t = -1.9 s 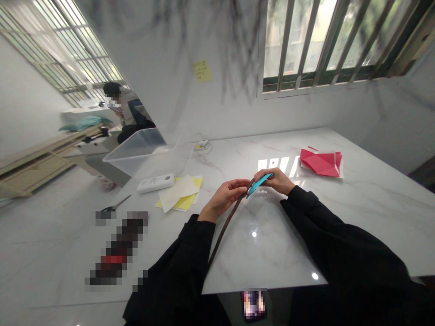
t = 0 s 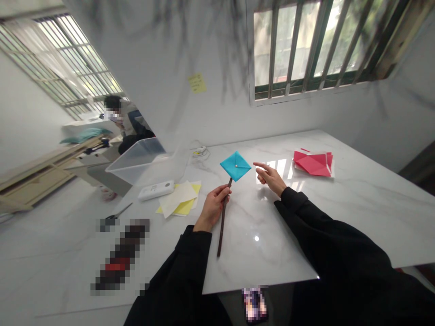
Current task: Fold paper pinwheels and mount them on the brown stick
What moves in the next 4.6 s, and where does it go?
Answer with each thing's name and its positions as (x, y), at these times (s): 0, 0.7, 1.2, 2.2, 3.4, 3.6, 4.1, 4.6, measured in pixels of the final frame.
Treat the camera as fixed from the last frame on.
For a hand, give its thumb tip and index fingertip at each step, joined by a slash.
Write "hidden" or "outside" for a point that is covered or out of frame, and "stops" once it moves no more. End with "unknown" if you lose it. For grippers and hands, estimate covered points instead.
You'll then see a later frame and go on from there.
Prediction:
right hand: (256, 169)/(253, 164) (252, 173)/(256, 187) (251, 173)/(252, 168) (250, 174)/(255, 189) (246, 177)/(244, 183) (243, 182)/(255, 196) (243, 184)/(240, 185) (253, 177)/(253, 170)

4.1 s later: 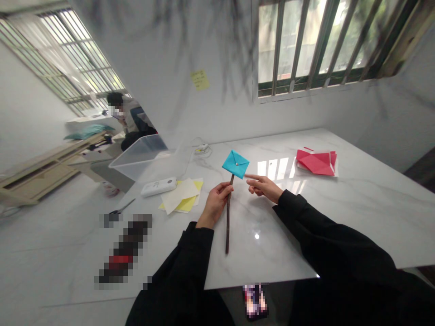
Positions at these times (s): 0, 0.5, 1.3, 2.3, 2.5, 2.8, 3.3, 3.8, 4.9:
blue folded paper: (236, 164) (242, 168) (246, 171) (242, 166) (221, 159) (216, 162) (217, 178) (220, 180) (240, 178)
brown stick: (228, 216) (225, 219) (221, 221) (222, 217) (234, 209) (243, 207) (252, 222) (252, 225) (253, 233)
small metal pin: (237, 163) (242, 167) hidden (242, 166) (221, 159) (217, 161) (217, 178) (221, 180) (241, 178)
left hand: (234, 187)/(231, 184) (236, 190)/(234, 187) (238, 192)/(236, 189) (234, 188)/(232, 186) (228, 184)/(226, 181) (229, 185)/(227, 183) (214, 180)/(214, 183) (219, 179)/(218, 183) (239, 178)/(239, 180)
right hand: (245, 181)/(242, 183) (255, 175)/(255, 168) (263, 180)/(260, 181) (261, 185)/(258, 189) (247, 191)/(246, 195) (236, 207)/(239, 214) (246, 223)/(251, 229) (243, 214)/(239, 221) (246, 182)/(246, 181)

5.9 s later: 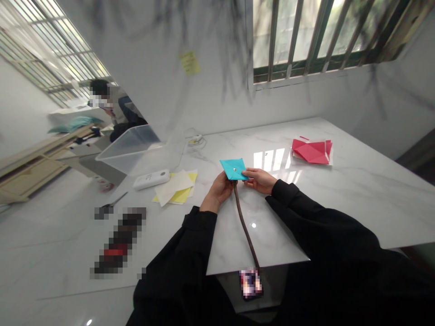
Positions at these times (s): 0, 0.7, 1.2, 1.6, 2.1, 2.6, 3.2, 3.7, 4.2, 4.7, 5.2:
brown stick: (244, 226) (240, 227) (237, 220) stops
small metal pin: (235, 168) (237, 168) (238, 166) (238, 166) (238, 171) (240, 173) (267, 227) (265, 191) (263, 162) hidden hidden
left hand: (233, 169)/(233, 172) (233, 168)/(233, 171) (228, 168)/(226, 166) (234, 168)/(235, 167) (238, 172)/(236, 169) (241, 173)/(239, 170) (235, 172)/(233, 169) (235, 173)/(233, 170) (232, 171)/(230, 168) (235, 170)/(227, 162) (233, 168)/(234, 169)
right hand: (241, 173)/(240, 172) (240, 173)/(241, 172) (242, 170)/(245, 171) (242, 170)/(245, 170) (242, 170)/(242, 167) (241, 174)/(239, 174) (242, 176)/(240, 176) (268, 233)/(266, 237) (269, 162)/(264, 164) (238, 173)/(240, 167) (239, 174)/(246, 156)

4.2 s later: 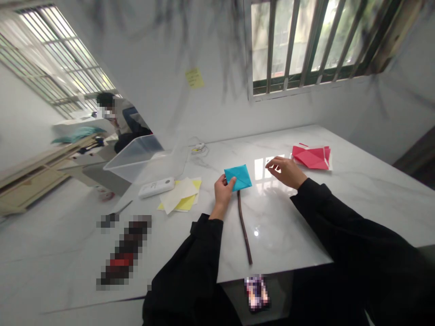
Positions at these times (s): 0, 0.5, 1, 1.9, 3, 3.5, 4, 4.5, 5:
blue folded paper: (239, 177) (239, 180) (245, 175) (246, 173) (247, 174) (242, 176) (178, 158) (181, 194) (189, 188)
left hand: (237, 177)/(234, 175) (239, 176)/(231, 169) (237, 174)/(238, 175) (235, 180)/(236, 177) (235, 179)/(233, 170) (229, 178)/(228, 166) (174, 158)/(168, 143) (204, 192)/(198, 183) (200, 189)/(192, 184)
right hand: (272, 168)/(267, 170) (242, 179)/(244, 173) (243, 180)/(249, 162) (260, 173)/(251, 169) (256, 169)/(254, 162) (253, 173)/(251, 170) (247, 181)/(244, 180) (247, 186)/(243, 185) (248, 186)/(243, 186)

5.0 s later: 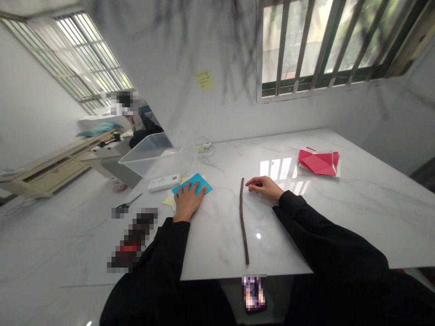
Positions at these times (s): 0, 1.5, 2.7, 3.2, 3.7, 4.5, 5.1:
red paper sheet: (319, 162) (322, 161) (244, 171) (244, 169) (243, 169) (240, 166) (238, 164)
black smartphone: (133, 240) (133, 240) (133, 240) (134, 233) (139, 223) (123, 245) (123, 245)
left hand: (204, 187)/(197, 182) (232, 180)/(232, 188) (208, 198)/(203, 182) (138, 226)/(112, 219) (154, 214)/(132, 201) (234, 165)/(241, 169) (238, 172)/(234, 165)
right hand: (250, 187)/(246, 186) (296, 165)/(303, 154) (251, 175)/(249, 174) (250, 173)/(248, 173) (249, 173)/(247, 172) (245, 178)/(239, 176) (257, 165)/(253, 170)

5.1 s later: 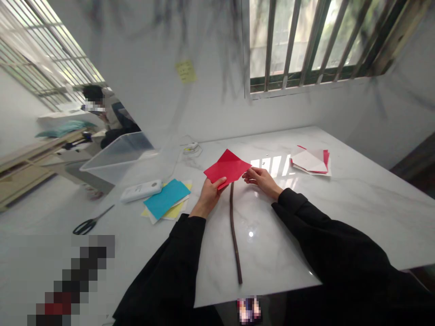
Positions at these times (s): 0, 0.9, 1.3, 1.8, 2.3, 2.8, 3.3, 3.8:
red paper sheet: (227, 168) (233, 173) (237, 174) (235, 181) (236, 183) (236, 184) (235, 185) (238, 190)
left hand: (228, 177)/(223, 168) (206, 167)/(218, 167) (228, 176)/(229, 171) (232, 181)/(230, 176) (234, 183)/(232, 174) (236, 185)/(234, 179) (238, 187)/(237, 181) (241, 192)/(239, 180)
right hand: (248, 168)/(244, 174) (245, 173)/(249, 180) (244, 174)/(247, 180) (242, 178)/(246, 184) (242, 179)/(246, 183) (242, 179)/(247, 183) (240, 181)/(244, 185) (239, 189)/(240, 190)

